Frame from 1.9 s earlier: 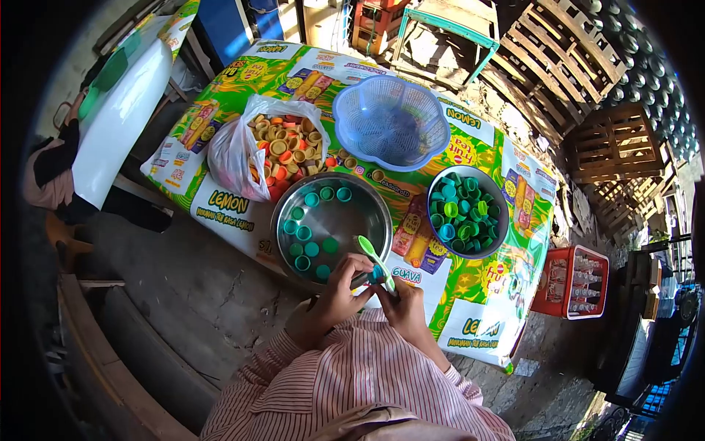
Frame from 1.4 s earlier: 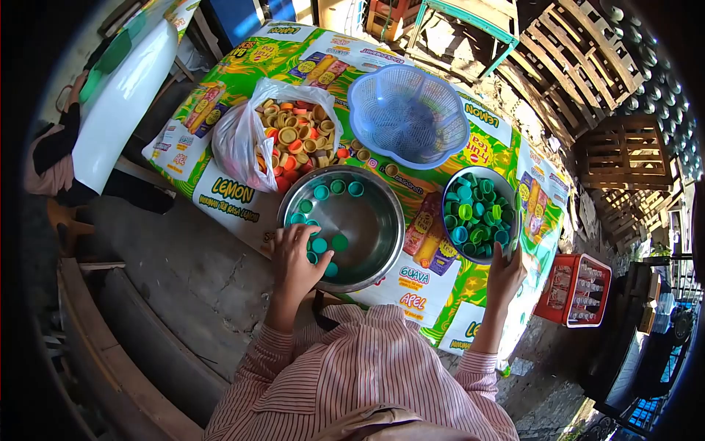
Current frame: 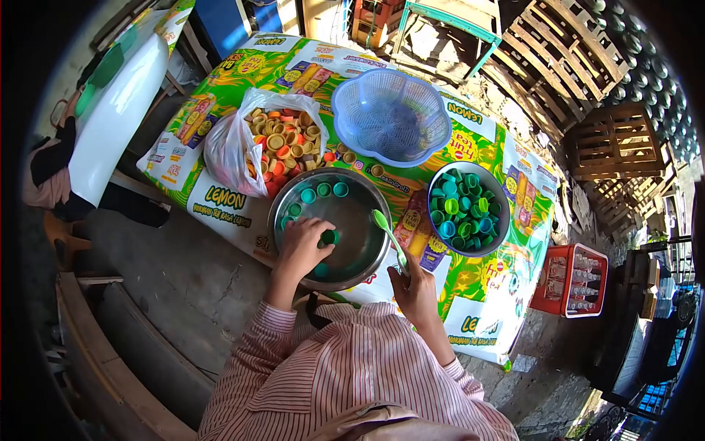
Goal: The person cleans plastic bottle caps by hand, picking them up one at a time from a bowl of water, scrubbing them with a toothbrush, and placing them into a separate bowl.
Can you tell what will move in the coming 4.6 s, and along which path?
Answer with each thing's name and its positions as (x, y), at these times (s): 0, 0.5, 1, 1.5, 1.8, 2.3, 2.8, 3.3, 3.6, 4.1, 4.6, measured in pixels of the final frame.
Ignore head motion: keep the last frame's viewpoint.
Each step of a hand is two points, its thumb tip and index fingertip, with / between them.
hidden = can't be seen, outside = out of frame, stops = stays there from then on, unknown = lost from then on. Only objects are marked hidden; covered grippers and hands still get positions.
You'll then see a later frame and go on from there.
green and white toothbrush: (391, 237) (399, 240) (402, 238) (385, 250) (365, 246) (359, 241) (361, 235) (354, 252) (365, 254) (369, 267) (351, 266)
green bottle cap: (328, 237) (348, 232) (335, 222) (327, 226) (324, 226) (332, 226) (334, 222) (333, 239) (337, 247) (348, 252) (332, 245)
left hand: (329, 245)/(332, 226) (346, 246)/(349, 223) (334, 234)/(337, 209) (321, 245)/(327, 203) (321, 244)/(324, 202) (333, 242)/(323, 205) (331, 239)/(329, 200) (316, 240)/(338, 226) (324, 251)/(339, 229) (323, 239)/(354, 249) (329, 219)/(335, 262)
right hand: (391, 272)/(403, 246) (395, 274)/(405, 250) (398, 275)/(407, 248) (399, 287)/(407, 247) (383, 288)/(385, 248) (372, 291)/(377, 246) (376, 284)/(380, 240) (377, 291)/(373, 254) (384, 295)/(379, 260) (393, 299)/(386, 269) (383, 298)/(368, 269)

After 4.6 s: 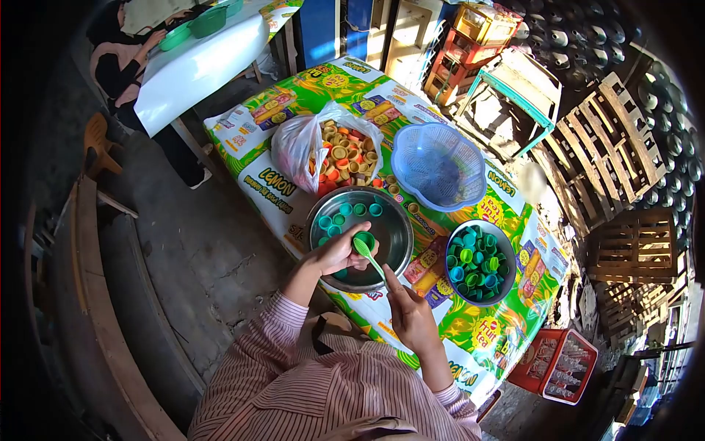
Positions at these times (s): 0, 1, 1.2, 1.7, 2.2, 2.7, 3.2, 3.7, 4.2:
green and white toothbrush: (373, 262) (387, 242) (391, 251) (418, 255) (381, 233) (380, 240) (382, 243) (389, 240) (388, 242)
green bottle cap: (363, 241) (378, 210) (381, 220) (362, 208) (362, 211) (368, 220) stops
left hand: (368, 221)/(360, 257) (372, 213)/(384, 206) (381, 228)/(386, 210) (347, 215)/(364, 192) (365, 233)/(353, 198) (372, 237)/(356, 198) (372, 238)/(356, 193) (366, 234)/(359, 186) (362, 227)/(375, 215)
right hand: (388, 300)/(387, 267) (381, 283)/(397, 249) (394, 281)/(388, 259) (410, 291)/(417, 266) (384, 276)/(393, 238) (389, 280)/(400, 243) (389, 286)/(397, 248) stops

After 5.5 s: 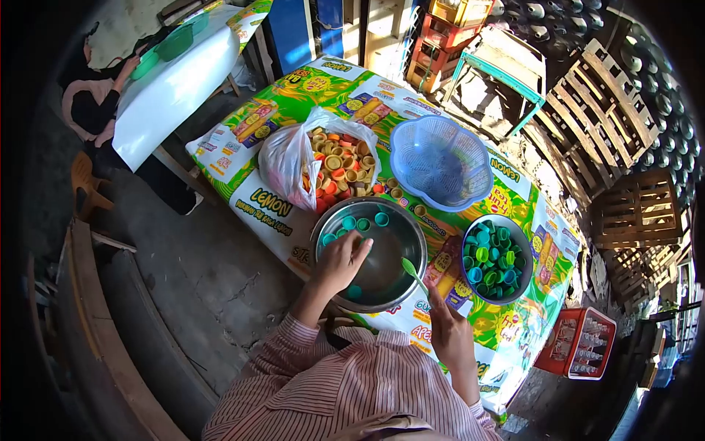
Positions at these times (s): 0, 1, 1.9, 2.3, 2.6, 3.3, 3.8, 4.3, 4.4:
green and white toothbrush: (420, 282) (421, 286) (417, 278) (421, 279) (428, 275) (477, 246) (432, 269) (433, 278) (432, 276)
teal bottle cap: (354, 292) (354, 292) (354, 292) (354, 292) (354, 292) (354, 292) (358, 288) (383, 259) (388, 251)
left hand: (370, 241)/(358, 248) (383, 263)/(385, 248) (383, 260)/(380, 246) (385, 269)/(385, 252) (378, 275)/(382, 256) (359, 289)/(357, 268) (359, 298)/(355, 281) (386, 265)/(381, 253) (388, 254)/(386, 247)
right hand: (432, 313)/(434, 285) (432, 320)/(436, 293) (425, 309)/(432, 281) (427, 313)/(436, 284) (424, 309)/(437, 283) (468, 271)/(473, 277) (431, 299)/(443, 277) (433, 305)/(443, 283) (430, 306)/(442, 282)

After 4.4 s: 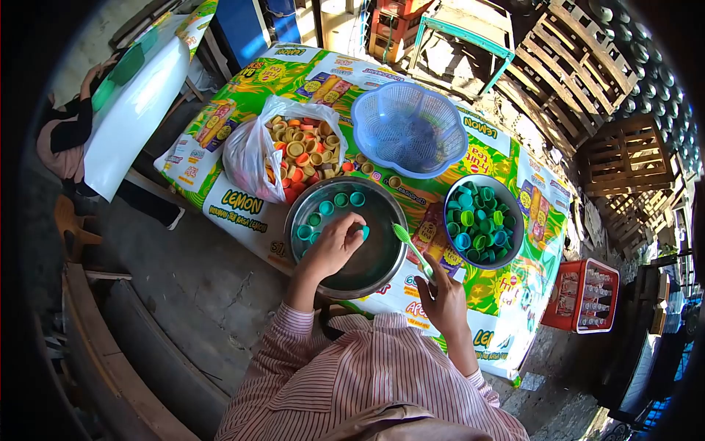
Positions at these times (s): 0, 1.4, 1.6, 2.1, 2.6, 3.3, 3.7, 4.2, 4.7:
green and white toothbrush: (414, 250) (384, 243) (382, 242) (370, 248) (372, 260) (382, 244) (387, 239) (378, 250) (385, 253)
teal bottle cap: (363, 232) (360, 228) (358, 228) (347, 235) (350, 248) (355, 233) (357, 237) (357, 234) (366, 237)
left hand: (364, 234)/(361, 227) (358, 244)/(350, 216) (354, 243)/(347, 213) (324, 220)/(358, 227) (337, 225)/(360, 248) (335, 227)/(361, 219) (332, 226)/(363, 222) (340, 233)/(358, 218) (364, 247)/(362, 231)
right hand: (418, 282)/(426, 256) (395, 284)/(399, 247) (394, 288)/(395, 248) (395, 293)/(388, 254) (417, 297)/(392, 263) (404, 295)/(401, 251) (403, 287)/(401, 247) (399, 292)/(398, 254) (405, 294)/(395, 261)

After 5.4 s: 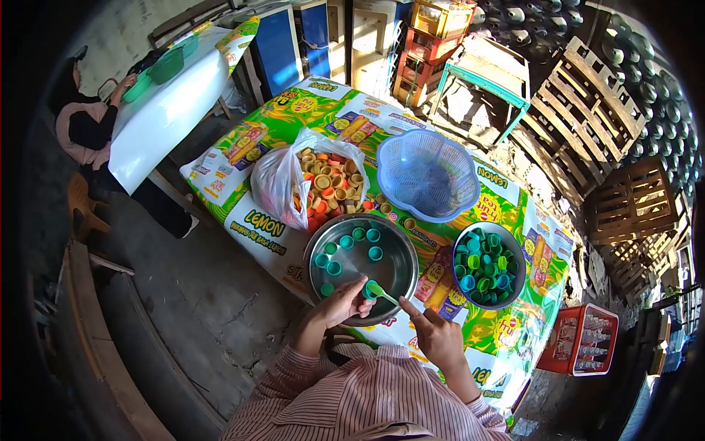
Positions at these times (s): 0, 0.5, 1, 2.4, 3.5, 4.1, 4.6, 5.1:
green and white toothbrush: (390, 299) (419, 302) (405, 300) (413, 293) (411, 280) (496, 240) (413, 288) (420, 286)
teal bottle cap: (371, 290) (374, 280) (367, 276) (375, 283) (384, 304) hidden hidden hidden
teal bottle cap: (327, 290) (327, 290) (327, 290) (327, 290) (327, 290) (327, 290) (345, 299) (373, 281)
left hand: (360, 275)/(369, 290) (371, 287)/(375, 273) (371, 281)/(364, 269) (377, 292)/(376, 276) (383, 316)/(387, 294) (337, 287)/(338, 270) (342, 304)/(341, 290) (372, 289)/(372, 275)
right hand: (421, 324)/(403, 298) (433, 332)/(430, 306) (419, 328)/(418, 303) (422, 321)/(425, 297) (391, 311)/(394, 304) (488, 267)/(503, 250) (415, 315)/(424, 294) (419, 316)/(428, 295)

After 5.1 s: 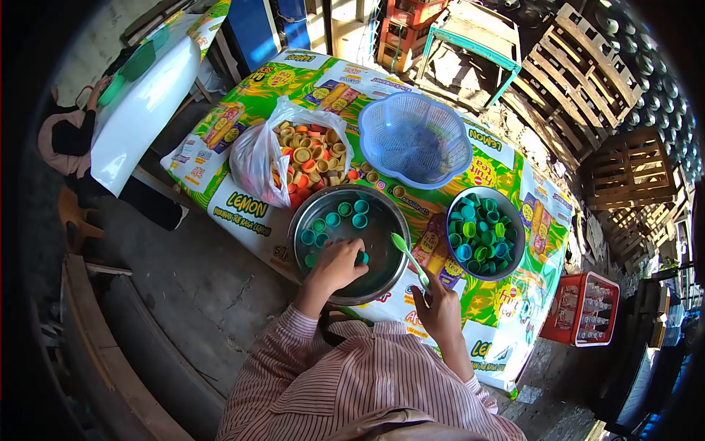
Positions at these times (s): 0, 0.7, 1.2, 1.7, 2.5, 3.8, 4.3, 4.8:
green and white toothbrush: (412, 259) (419, 255) (413, 256) (423, 245) (382, 248) (374, 263) (365, 271) (375, 262)
teal bottle cap: (360, 258) (360, 224) (348, 243) (347, 229) (362, 232) (351, 256) stops
left hand: (362, 265)/(360, 250) (358, 235)/(363, 218) (348, 251)/(350, 234) (330, 224)/(355, 217) (351, 243)/(353, 213) (322, 236)/(360, 239) (331, 234)/(361, 252) (331, 247)/(356, 225)
right hand: (413, 292)/(422, 269) (415, 292)/(430, 260) (413, 292)/(425, 262) (428, 281)/(436, 248) (389, 292)/(395, 257) (407, 306)/(391, 270) (394, 315)/(379, 279) (394, 306)/(391, 270)

